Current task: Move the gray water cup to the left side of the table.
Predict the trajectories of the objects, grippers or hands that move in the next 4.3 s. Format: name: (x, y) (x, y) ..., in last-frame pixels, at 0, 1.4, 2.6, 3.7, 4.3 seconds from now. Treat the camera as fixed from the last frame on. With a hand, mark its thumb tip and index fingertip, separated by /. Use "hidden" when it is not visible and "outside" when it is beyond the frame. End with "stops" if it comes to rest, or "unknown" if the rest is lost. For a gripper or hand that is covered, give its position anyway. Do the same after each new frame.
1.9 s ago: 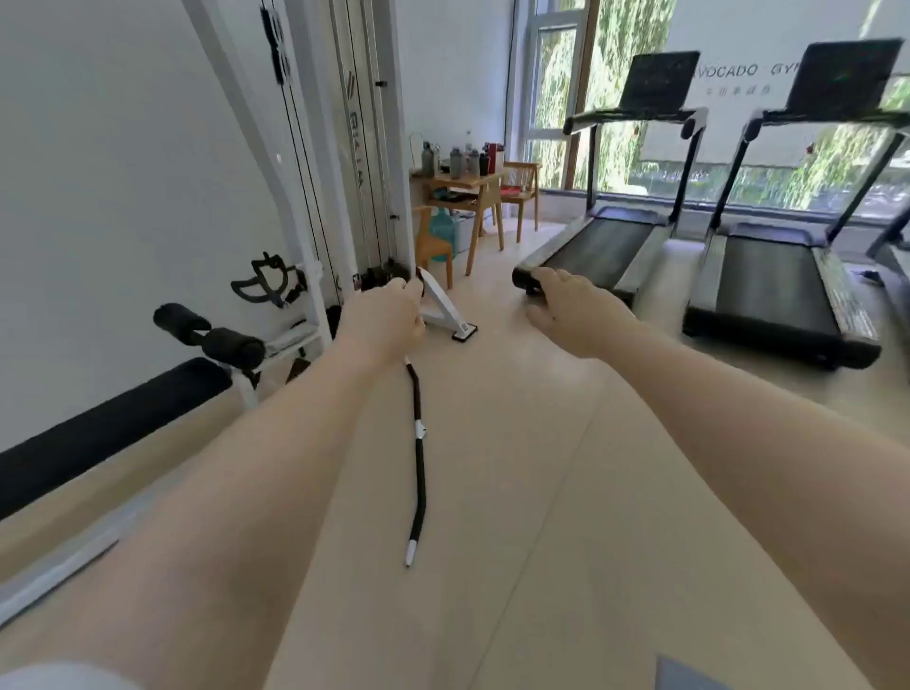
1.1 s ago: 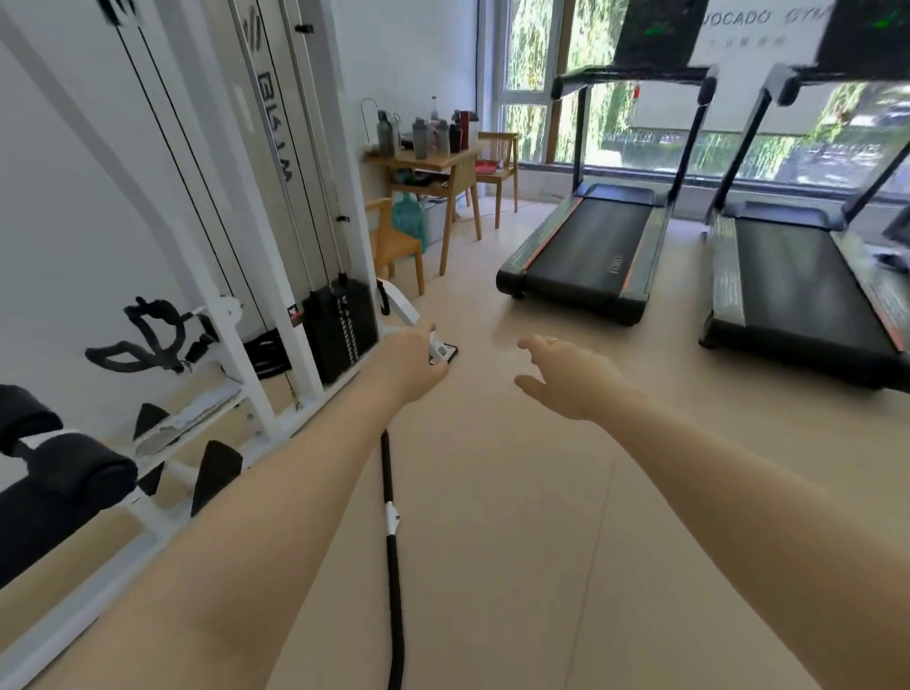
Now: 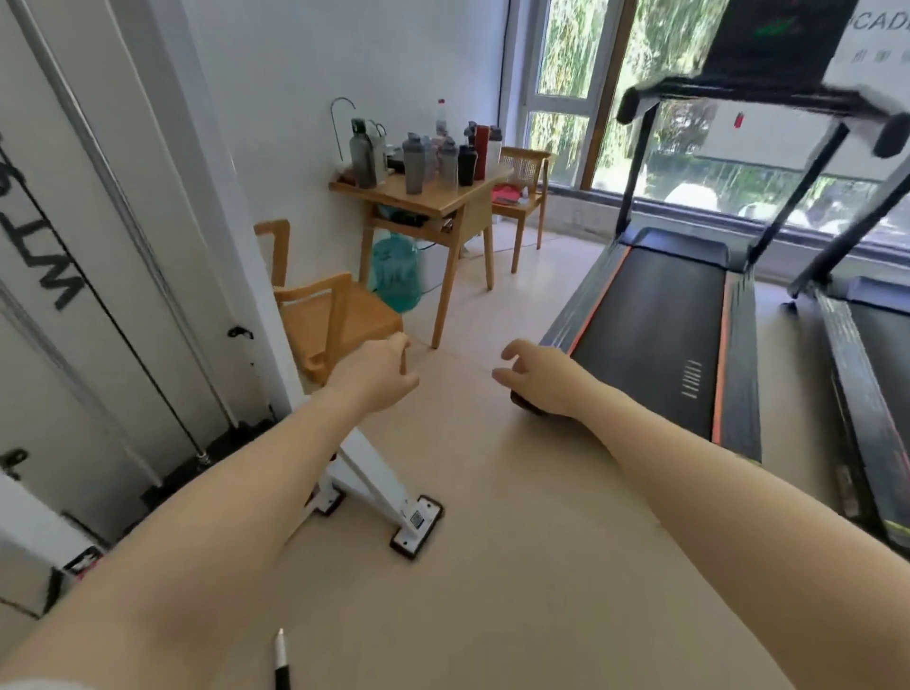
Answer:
clear bottle with white lid and blue loop: (378, 156) (378, 156) (381, 145) (382, 130) (382, 130)
left hand: (417, 367)/(410, 338) (431, 142)/(429, 137) (373, 131)/(349, 116) (422, 149)/(416, 135) (416, 139)/(402, 123)
right hand: (492, 371)/(502, 357) (447, 147)/(446, 147) (382, 139)/(367, 126) (422, 155)/(401, 146) (415, 152)/(396, 144)

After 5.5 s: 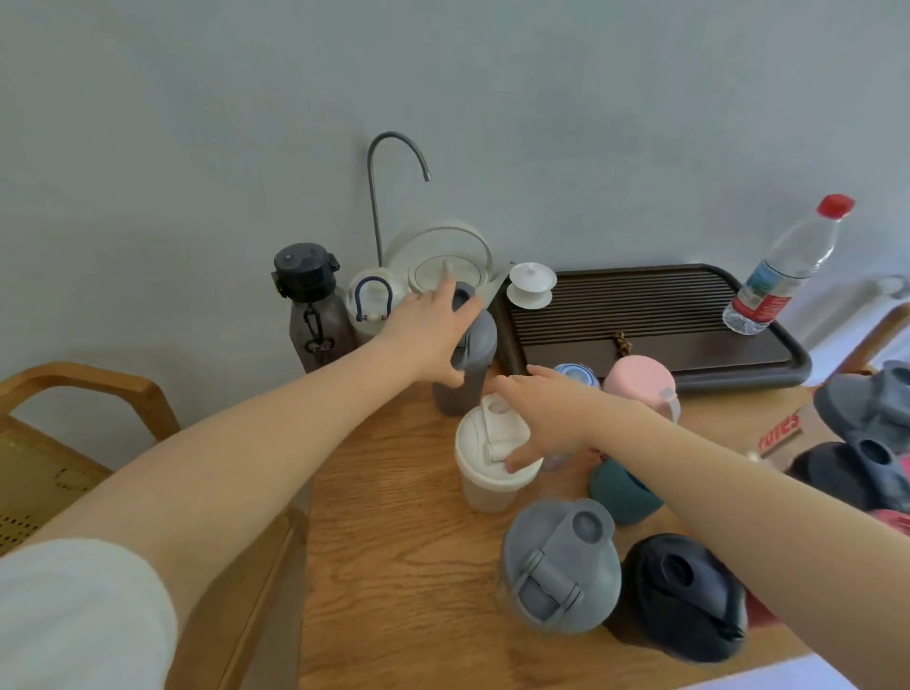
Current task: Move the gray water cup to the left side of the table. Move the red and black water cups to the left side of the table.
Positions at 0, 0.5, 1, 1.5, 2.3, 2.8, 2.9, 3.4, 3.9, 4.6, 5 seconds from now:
clear shaker cup with gray lid: (846, 413) (846, 413) (846, 413) (858, 412) (866, 369) (682, 229) (550, 251) (316, 445) (336, 404) (318, 388) (318, 388)
clear shaker cup with gray lid: hidden outside outside outside outside outside (831, 205) (368, 411) (382, 409) (406, 393) (406, 393)
left hand: (463, 372)/(478, 290) (472, 365)/(477, 291) (748, 455)/(730, 382) outside outside (851, 232)/outside (684, 236)/outside (326, 446)/(304, 326) (340, 415)/(311, 318) (391, 449)/(404, 393) (519, 593)/(519, 484)
right hand: (500, 464)/(479, 389) (563, 427)/(554, 392) (861, 490)/(850, 453) outside outside outside (841, 172)/outside (340, 410)/(352, 332) (388, 431)/(373, 358) (513, 457)/(505, 391) (508, 484)/(458, 416)

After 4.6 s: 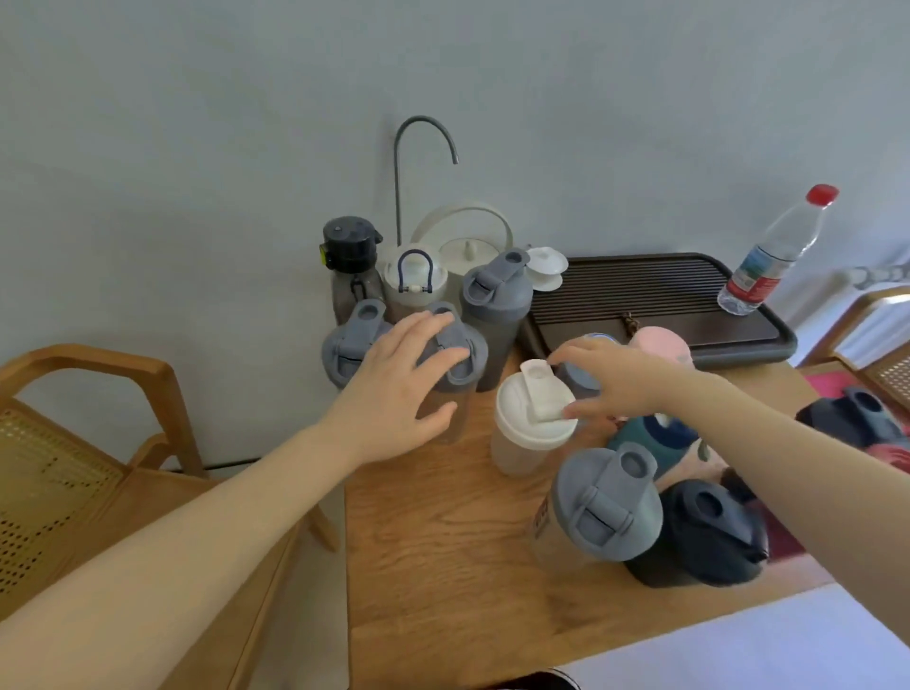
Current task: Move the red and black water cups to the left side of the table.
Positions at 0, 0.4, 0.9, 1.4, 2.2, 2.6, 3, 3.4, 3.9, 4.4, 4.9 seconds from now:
dark gray shaker cup: (495, 310) (495, 310) (495, 310) (495, 310) (495, 310) (495, 310) (495, 310) (495, 310) (483, 302) (498, 288) (498, 288)
small shaker cup with white lid: (532, 420) (526, 425) (535, 428) (568, 479) (580, 477) stops
clear shaker cup with gray lid: (357, 349) (357, 349) (357, 349) (357, 349) (357, 349) (357, 349) (357, 349) (357, 349) (357, 349) (377, 369) (376, 374)
clear shaker cup with gray lid: (597, 509) (597, 509) (621, 502) (479, 446) (557, 368) (558, 363) (545, 361) (522, 370) stops
clear bottle with light blue lid: (586, 370) (586, 370) (586, 370) (586, 370) (617, 413) stops
left hand: (456, 400)/(460, 352) (586, 518)/(573, 429) (639, 555)/(615, 461) (519, 480)/(464, 394) (575, 400)/(546, 317) (575, 390)/(545, 327) (557, 352)/(518, 287) (474, 385)/(469, 313) (480, 374)/(455, 299) (381, 325)/(344, 304) (380, 321)/(337, 339)
right hand: (556, 412)/(542, 356) (547, 441)/(498, 380) (554, 436)/(496, 398) (590, 510)/(532, 438) (619, 423)/(603, 383) (608, 426)/(600, 374) (577, 362)/(577, 321) (497, 366)/(518, 295) (454, 289)/(471, 266) (461, 302)/(451, 253) (436, 378)/(424, 295)

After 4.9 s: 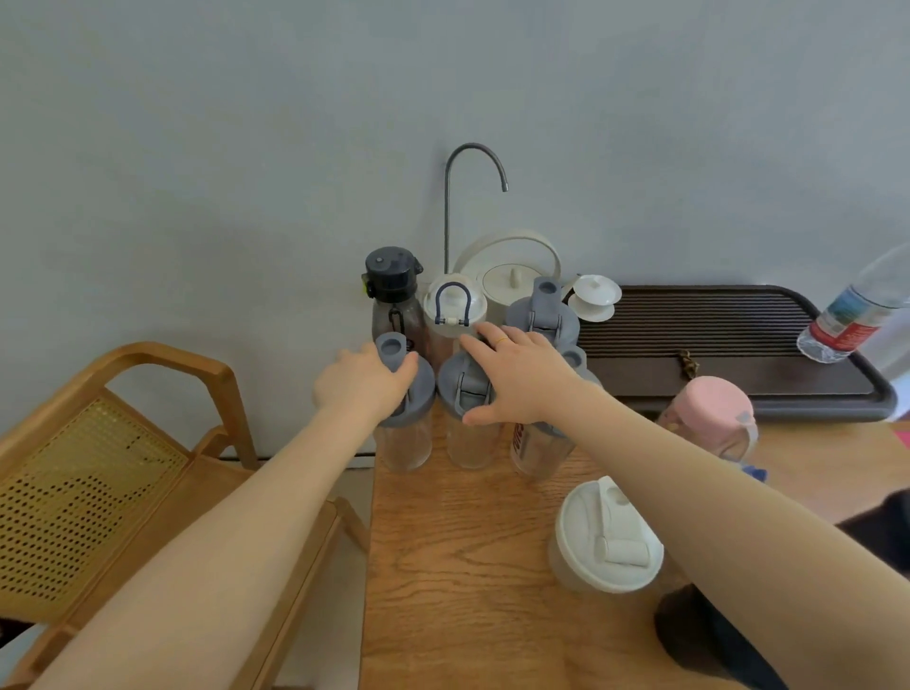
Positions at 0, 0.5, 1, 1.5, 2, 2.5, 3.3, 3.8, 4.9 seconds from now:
clear shaker cup with gray lid: (405, 401) (393, 387) stops
tall red bottle: (876, 637) (876, 637) (876, 637) (876, 637) (876, 637) outside (706, 595) (385, 555) (410, 487)
tall black shaker cup: outside outside outside outside outside outside (800, 481) (478, 536) (477, 489)
short black shaker cup: (704, 630) (704, 630) (732, 616) (719, 618) (767, 629) (761, 634) stops
left hand: (411, 352)/(371, 364) (663, 458)/(659, 430) outside/(790, 537) outside/(784, 568) outside/(814, 548) outside outside/(823, 400) (436, 555)/(394, 480) (444, 483)/(406, 393)
right hand: (461, 416)/(457, 328) (800, 413)/(816, 355) outside outside outside outside (846, 472)/(791, 244) (440, 545)/(462, 429) (485, 580)/(485, 486)

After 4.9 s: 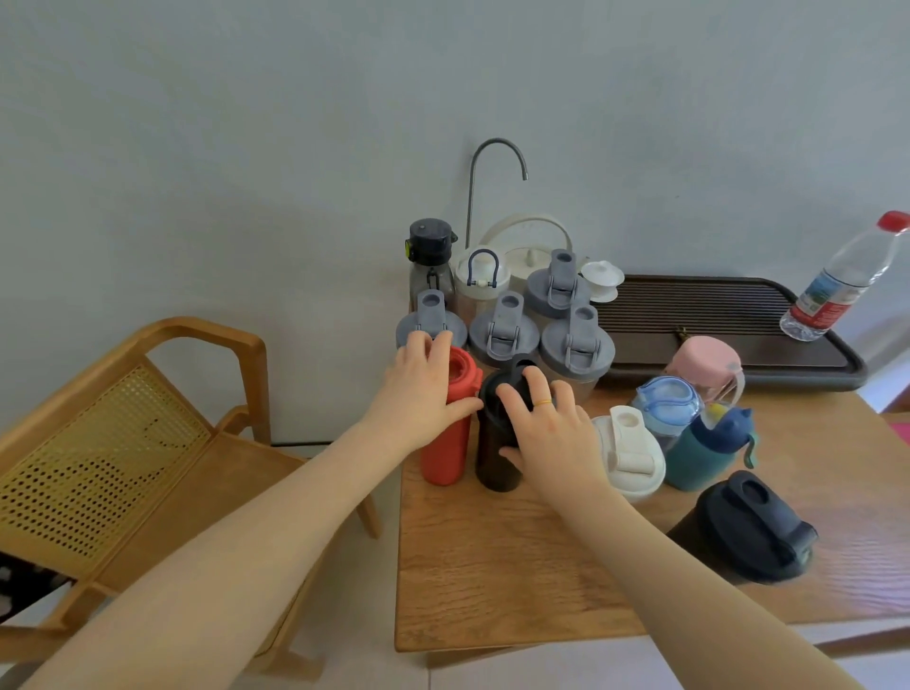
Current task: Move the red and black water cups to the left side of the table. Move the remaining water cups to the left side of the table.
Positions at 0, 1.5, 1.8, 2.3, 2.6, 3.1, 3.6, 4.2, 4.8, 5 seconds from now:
small shaker cup with white lid: (627, 455) (627, 455) (627, 455) (637, 459) (623, 473) (646, 457) (670, 443) (659, 444) (686, 457) (678, 456)
short black shaker cup: (745, 529) (745, 529) (745, 529) (745, 529) (745, 529) (745, 529) (745, 529) (752, 522) (607, 459) (600, 443)
clear bottle with light blue lid: (664, 410) (664, 410) (664, 410) (657, 424) (726, 359) (888, 397) (791, 447) stops
left hand: (485, 399)/(452, 327) (472, 396)/(435, 323) (576, 442)/(569, 369) (664, 499)/(636, 403) (653, 511)/(621, 414) (678, 446)/(633, 387) (693, 434)/(639, 384) (795, 564)/(765, 477) (613, 506)/(619, 432) (601, 485)/(610, 416)
right hand: (515, 490)/(515, 412) (504, 457)/(511, 360) (681, 416)/(680, 372) (655, 436)/(634, 386) (745, 356)/(742, 293) outside (791, 454)/(784, 385) (681, 464)/(634, 410) (693, 464)/(666, 418) (685, 461)/(650, 406)

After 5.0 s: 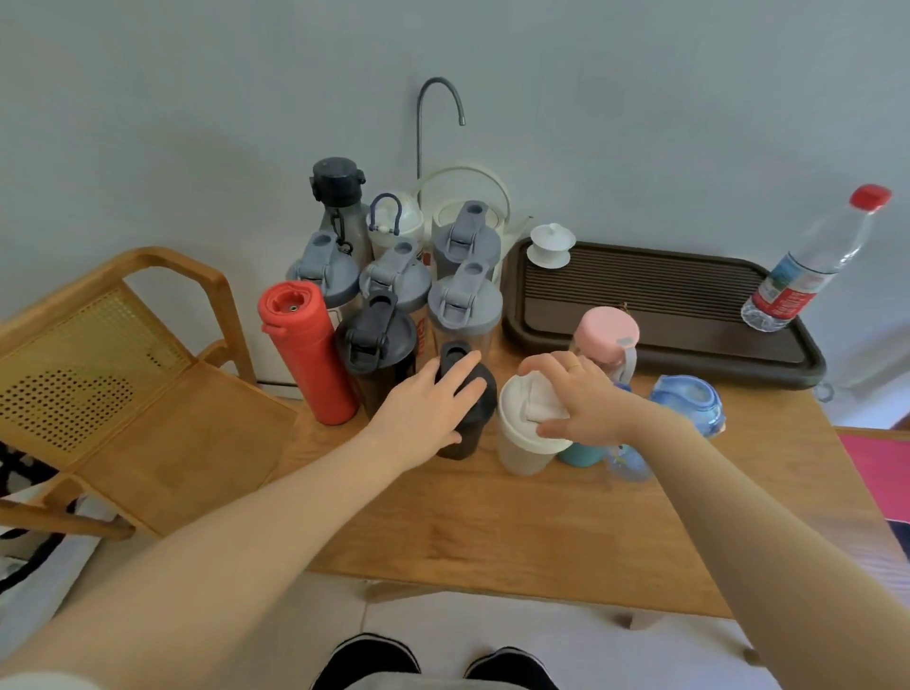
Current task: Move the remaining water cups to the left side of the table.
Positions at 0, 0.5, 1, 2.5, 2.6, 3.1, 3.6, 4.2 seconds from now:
small shaker cup with white lid: (533, 423) (517, 400) (542, 394) (576, 402) (579, 395) (563, 390) stops
short black shaker cup: (464, 401) (457, 381) (447, 368) stops
clear bottle with light blue lid: (668, 421) (668, 421) (668, 421) (604, 338) (592, 341) stops
bottle with pink lid: (604, 341) (604, 341) (594, 341) (537, 321) stops
teal bottle with dark blue lid: (583, 452) (583, 452) (583, 452) (583, 452) (583, 452) (583, 452) (589, 420) (592, 426)
left hand: (450, 440)/(473, 374) (444, 441)/(469, 368) (540, 418)/(562, 338) (574, 436)/(589, 381) (559, 444)/(572, 368) (523, 454)/(554, 368) (526, 440)/(561, 362) (550, 428)/(572, 343)
right hand: (533, 428)/(516, 369) (528, 415)/(531, 337) (581, 340)/(599, 288) (595, 342)/(587, 294) (583, 342)/(573, 295) (632, 354)/(652, 316) (598, 431)/(606, 370) (584, 435)/(612, 374)

